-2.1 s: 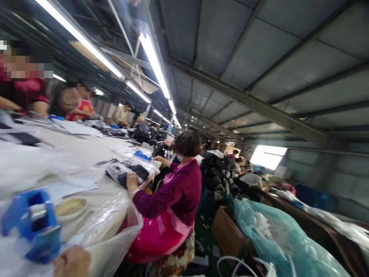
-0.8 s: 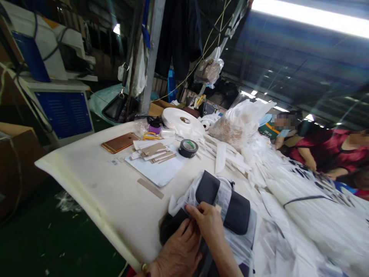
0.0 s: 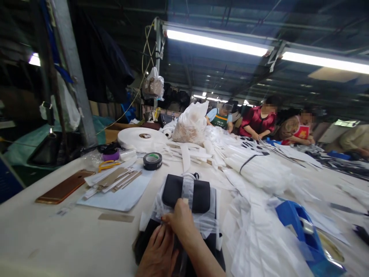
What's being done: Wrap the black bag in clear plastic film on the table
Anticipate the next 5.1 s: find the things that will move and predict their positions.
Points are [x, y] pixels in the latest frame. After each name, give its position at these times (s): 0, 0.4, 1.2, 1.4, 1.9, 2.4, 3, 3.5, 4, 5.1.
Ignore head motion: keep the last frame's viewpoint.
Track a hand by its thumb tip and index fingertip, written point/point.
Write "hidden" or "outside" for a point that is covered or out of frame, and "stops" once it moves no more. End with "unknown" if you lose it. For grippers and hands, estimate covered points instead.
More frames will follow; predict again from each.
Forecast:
black bag wrapped in plastic film: [182, 223] [183, 223] [184, 214] [182, 210] [183, 219] [184, 220] [184, 225] [181, 220] [186, 226] [183, 221]
left hand: [173, 246]/[175, 230] [171, 247]/[175, 232] [179, 176]/[180, 174] [182, 173]/[182, 177] [180, 173]/[178, 174] [168, 189]/[165, 195] [161, 197]/[163, 206] [145, 215]/[144, 218] [147, 229]/[153, 222] [159, 231]/[152, 222]
right hand: [166, 218]/[171, 211] [181, 219]/[180, 216] [212, 188]/[209, 187] [211, 190]/[209, 194] [213, 187]/[213, 186] [219, 214]/[211, 218] [211, 222]/[208, 227] unknown

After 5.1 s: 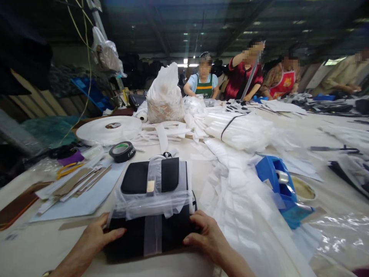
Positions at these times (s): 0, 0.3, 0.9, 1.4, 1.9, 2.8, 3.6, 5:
black bag wrapped in plastic film: [152, 208] [154, 207] [160, 205] [163, 204] [165, 206] [165, 203] [161, 201] [160, 205]
left hand: [125, 225]/[122, 216] [121, 208]/[122, 191] [195, 220]/[191, 221] [193, 220]/[183, 217] [190, 218]/[185, 221] [192, 222]/[183, 227] [177, 208]/[185, 203] [175, 210]/[184, 204]
right hand: [184, 241]/[184, 232] [187, 243]/[187, 229] [186, 235]/[188, 223] [187, 232]/[191, 228] [194, 229]/[200, 230] [188, 231]/[190, 226] [185, 225]/[192, 222] [188, 214]/[192, 220]

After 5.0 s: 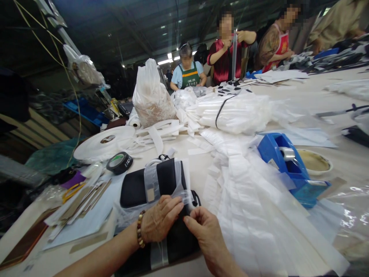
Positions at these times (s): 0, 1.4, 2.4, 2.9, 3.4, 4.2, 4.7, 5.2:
black bag wrapped in plastic film: [155, 214] [156, 216] [153, 165] [162, 206] [159, 204] [155, 203] [154, 197] [152, 201]
left hand: [173, 215]/[181, 206] [113, 223]/[115, 215] unknown
right hand: [186, 218]/[192, 223] [192, 198]/[196, 194] [181, 170]/[181, 157] [203, 182]/[189, 172] [167, 184]/[170, 180] [173, 181]/[176, 176] [171, 183]/[175, 176] [177, 167]/[181, 164]

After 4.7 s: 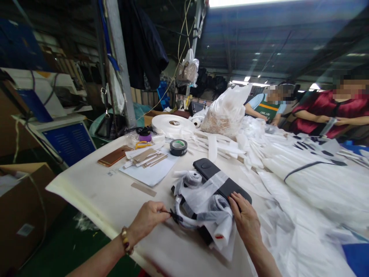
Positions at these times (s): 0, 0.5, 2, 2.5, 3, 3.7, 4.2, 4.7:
black bag wrapped in plastic film: [210, 200] [208, 202] [207, 235] [204, 223] [207, 229] [198, 222] [196, 225] [200, 225]
left hand: [170, 217]/[167, 222] [183, 209]/[183, 220] [238, 203]/[237, 195] [239, 220]/[233, 205] [237, 209]/[235, 214] [195, 184]/[189, 184] [200, 186]/[201, 184] [194, 189]/[188, 192]
right hand: [229, 201]/[228, 196] [239, 191]/[239, 189] [257, 244]/[251, 234] [245, 192]/[243, 197] [244, 186]/[244, 195] [205, 172]/[203, 173] [187, 167]/[191, 167] [195, 169]/[199, 163]

